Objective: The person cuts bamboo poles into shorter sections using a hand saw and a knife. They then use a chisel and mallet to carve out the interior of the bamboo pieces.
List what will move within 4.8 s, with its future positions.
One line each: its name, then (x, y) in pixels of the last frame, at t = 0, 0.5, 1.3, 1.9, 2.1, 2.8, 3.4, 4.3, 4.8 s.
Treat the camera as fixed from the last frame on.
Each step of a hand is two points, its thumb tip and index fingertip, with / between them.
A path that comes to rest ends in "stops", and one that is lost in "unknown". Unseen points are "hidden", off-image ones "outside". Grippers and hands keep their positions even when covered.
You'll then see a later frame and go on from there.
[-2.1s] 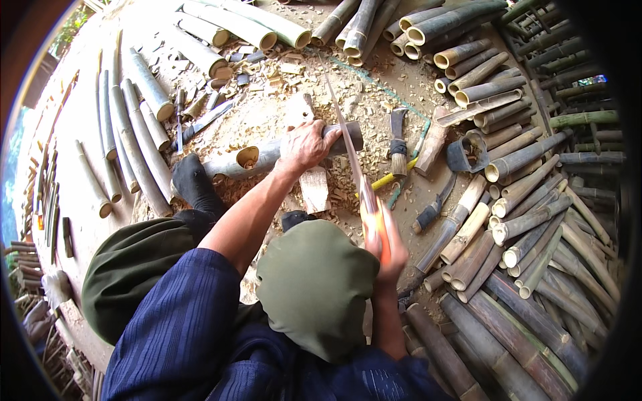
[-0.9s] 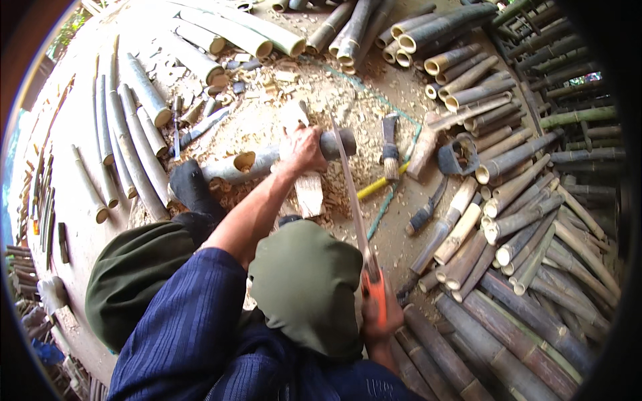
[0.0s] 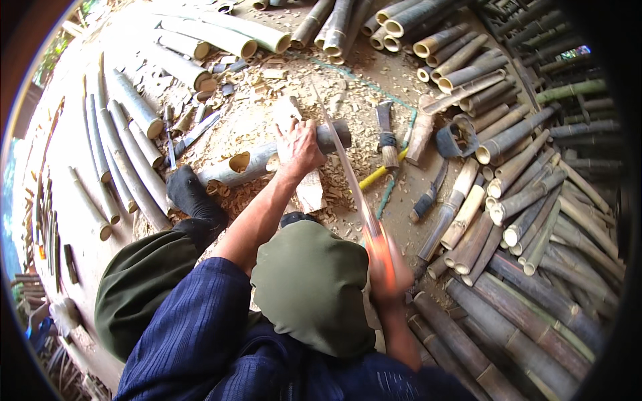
hand saw with orange handle: (361, 200) (355, 177) (363, 210) (345, 139) (371, 246) (346, 152) (352, 185) (346, 170) (344, 174)
right hand: (377, 252)/(383, 229) (365, 212)/(374, 189) (377, 258)/(382, 236) (350, 173)/(356, 154) (382, 291)/(388, 267) (356, 185)/(362, 164) (362, 225)/(364, 204) (353, 208)/(356, 188) (349, 208)/(353, 193)

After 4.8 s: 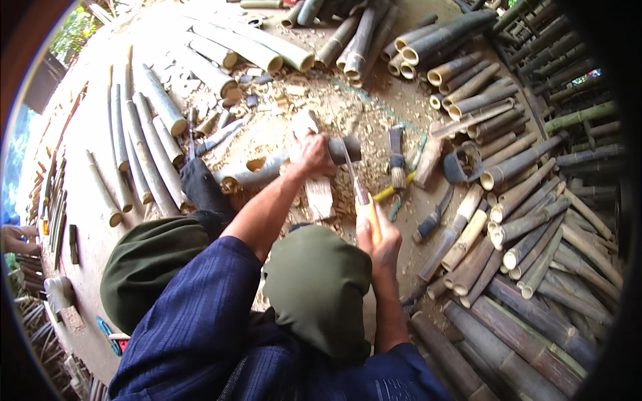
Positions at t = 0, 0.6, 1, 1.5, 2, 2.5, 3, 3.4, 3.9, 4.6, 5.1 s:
hand saw with orange handle: (359, 187) (374, 232) (358, 192) (354, 208) (368, 230) (367, 227) (370, 229) (361, 191) (358, 186) (373, 242) (373, 228)
bamboo section with carved holes: (277, 165) (285, 162) (276, 160) (264, 155) (267, 161) (279, 162) (281, 162) (279, 164) (272, 166) (278, 161) (273, 159)
left hand: (330, 169)/(324, 152) (336, 173)/(333, 150) (329, 166)/(323, 143) (325, 165)/(318, 139) (329, 171)/(319, 143) (334, 170)/(327, 145) (335, 166)/(332, 147) (337, 171)/(333, 144) (336, 173)/(331, 145) (335, 166)/(332, 140) (333, 159)/(330, 136)
right hand: (361, 220)/(366, 207) (377, 274)/(383, 256) (356, 225)/(361, 218) (350, 250)/(359, 237) (366, 279)/(373, 261) (368, 269)/(375, 250) (373, 271)/(377, 256) (359, 219)/(362, 217) (358, 222)/(360, 219) (374, 278)/(381, 262) (374, 264)/(380, 251)

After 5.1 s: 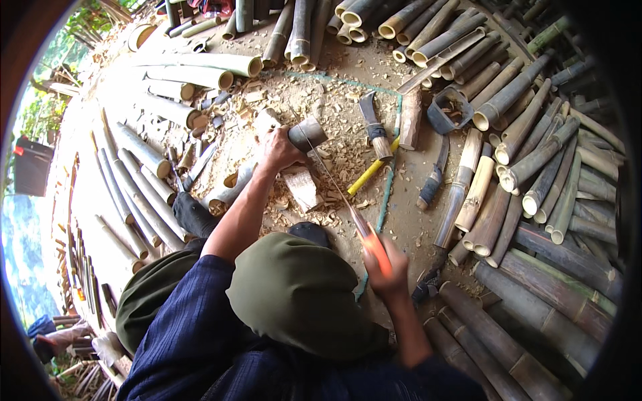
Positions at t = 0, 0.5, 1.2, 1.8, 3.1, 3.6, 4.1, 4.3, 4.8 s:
hand saw with orange handle: (353, 213) (361, 226) (326, 157) (333, 171) (383, 253) (341, 161) (528, 227) (478, 193) (395, 164)
left hand: (305, 156)/(296, 134) (312, 161)/(299, 137) (308, 156)/(296, 133) (305, 158)/(291, 130) (306, 161)/(289, 132) (299, 161)/(289, 133) (279, 154)/(269, 116) (204, 146)/(197, 116) (235, 233)/(238, 217)
right hand: (364, 249)/(369, 234) (378, 268)/(380, 249) (331, 194)/(337, 187) (341, 213)/(347, 200) (382, 288)/(388, 262) (352, 199)/(355, 179) (444, 240)/(480, 216) (412, 211)/(440, 188) (370, 170)/(386, 150)

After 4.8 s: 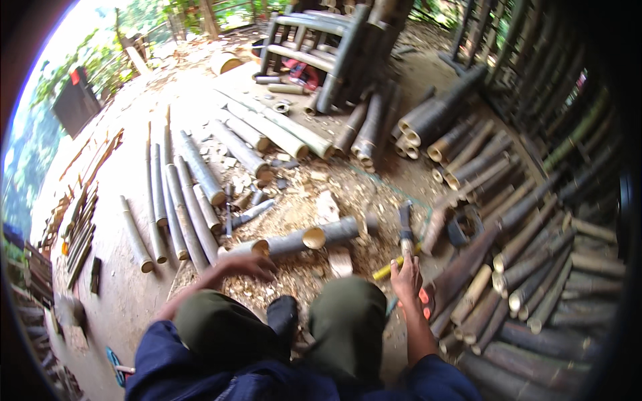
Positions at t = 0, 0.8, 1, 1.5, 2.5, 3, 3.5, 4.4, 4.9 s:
bamboo section with carved holes: (289, 244) (289, 244) (289, 244) (290, 247) (294, 256) (290, 261) stops
pale wooden block: (331, 216) (331, 216) (331, 216) (341, 230) (408, 169) (390, 184) stops
left hand: (269, 280)/(272, 269) (311, 308)/(317, 306) (308, 311)/(313, 307) (268, 269)/(259, 232) (268, 254)/(250, 231) (196, 266)/(193, 265) (207, 275)/(207, 277) (210, 206)/(201, 195) (215, 176)/(207, 163)
right hand: (394, 262)/(409, 249) (332, 126)/(337, 118) (341, 181)/(342, 166) (343, 279)/(364, 264) (404, 196)/(420, 190) (343, 299)/(337, 310) (342, 292)/(338, 306) (342, 299)/(338, 312) (341, 300)/(337, 314)

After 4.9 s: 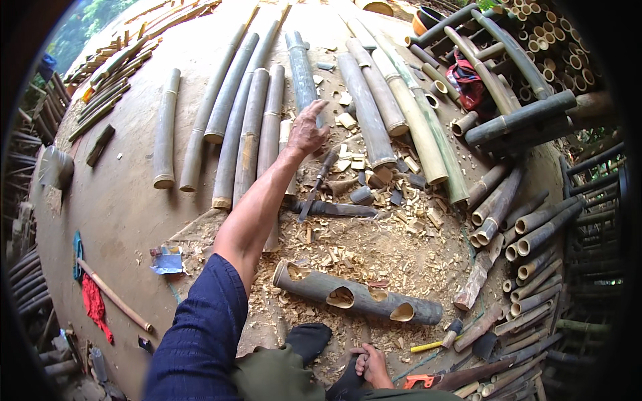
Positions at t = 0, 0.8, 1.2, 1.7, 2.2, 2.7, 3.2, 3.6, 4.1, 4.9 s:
thick blue-gray bamboo section: (302, 78) (302, 81) (312, 83) (323, 82) stops
dark gray bamboo section: (231, 87) (231, 87) (231, 87) (231, 87) (230, 82) (240, 82) (291, 128) (392, 232) (470, 268) (469, 269)
light gray-green bamboo section: (166, 128) (166, 128) (166, 128) (166, 128) (166, 128) (166, 128) (166, 128) (166, 128) (161, 122) (300, 85)
left hand: (327, 127)/(325, 104) (333, 133)/(297, 116) (338, 111)/(324, 111) (244, 121)/(223, 125) (225, 124)/(206, 137) (229, 98)/(243, 109) (295, 183)/(315, 171) (387, 279)/(377, 234) (178, 170)/(157, 177) (282, 162)/(302, 155)
right hand: (366, 343)/(351, 351) (366, 346)/(352, 355) (365, 347)/(350, 356) (368, 347)/(354, 357) (365, 345)/(350, 354) (367, 346)/(353, 355) (371, 351)/(363, 347) (380, 327)/(394, 292) (446, 326)/(449, 313) (439, 331)/(438, 317)

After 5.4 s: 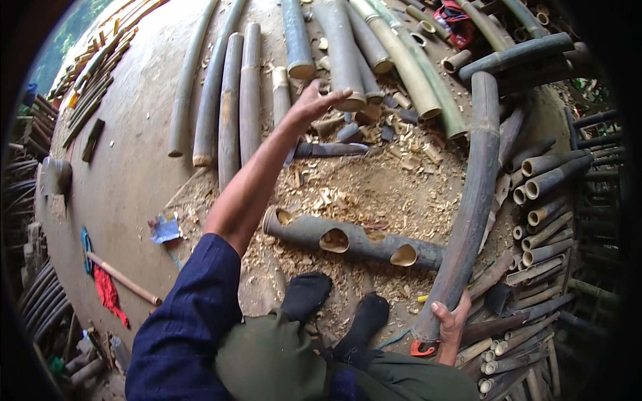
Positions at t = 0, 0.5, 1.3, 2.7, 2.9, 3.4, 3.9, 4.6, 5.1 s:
bamboo section with carved holes: (353, 242) (353, 242) (353, 242) (353, 242) (353, 242) (353, 242) (352, 248) (366, 251) (366, 251)
dark gray bamboo section: (473, 206) (421, 188) (452, 212) (336, 217) (344, 223) (353, 224) (356, 221) stops
light gray-green bamboo section: (341, 48) (327, 54) stops
left hand: (346, 92)/(334, 91) (286, 172)/(251, 152) (288, 146)/(265, 136) (363, 234)/(355, 202) (358, 237)/(355, 206) (328, 261)/(348, 206) (328, 257)/(346, 206) (323, 254)/(342, 202) (319, 249)/(335, 199)
right hand: (437, 305)/(453, 278) (402, 304)/(403, 261) (402, 309)/(408, 271) (437, 275)/(442, 265) (432, 275)/(440, 263) (429, 271)/(435, 259) (429, 263)/(436, 254) (424, 261)/(431, 252) (441, 260)/(449, 254)

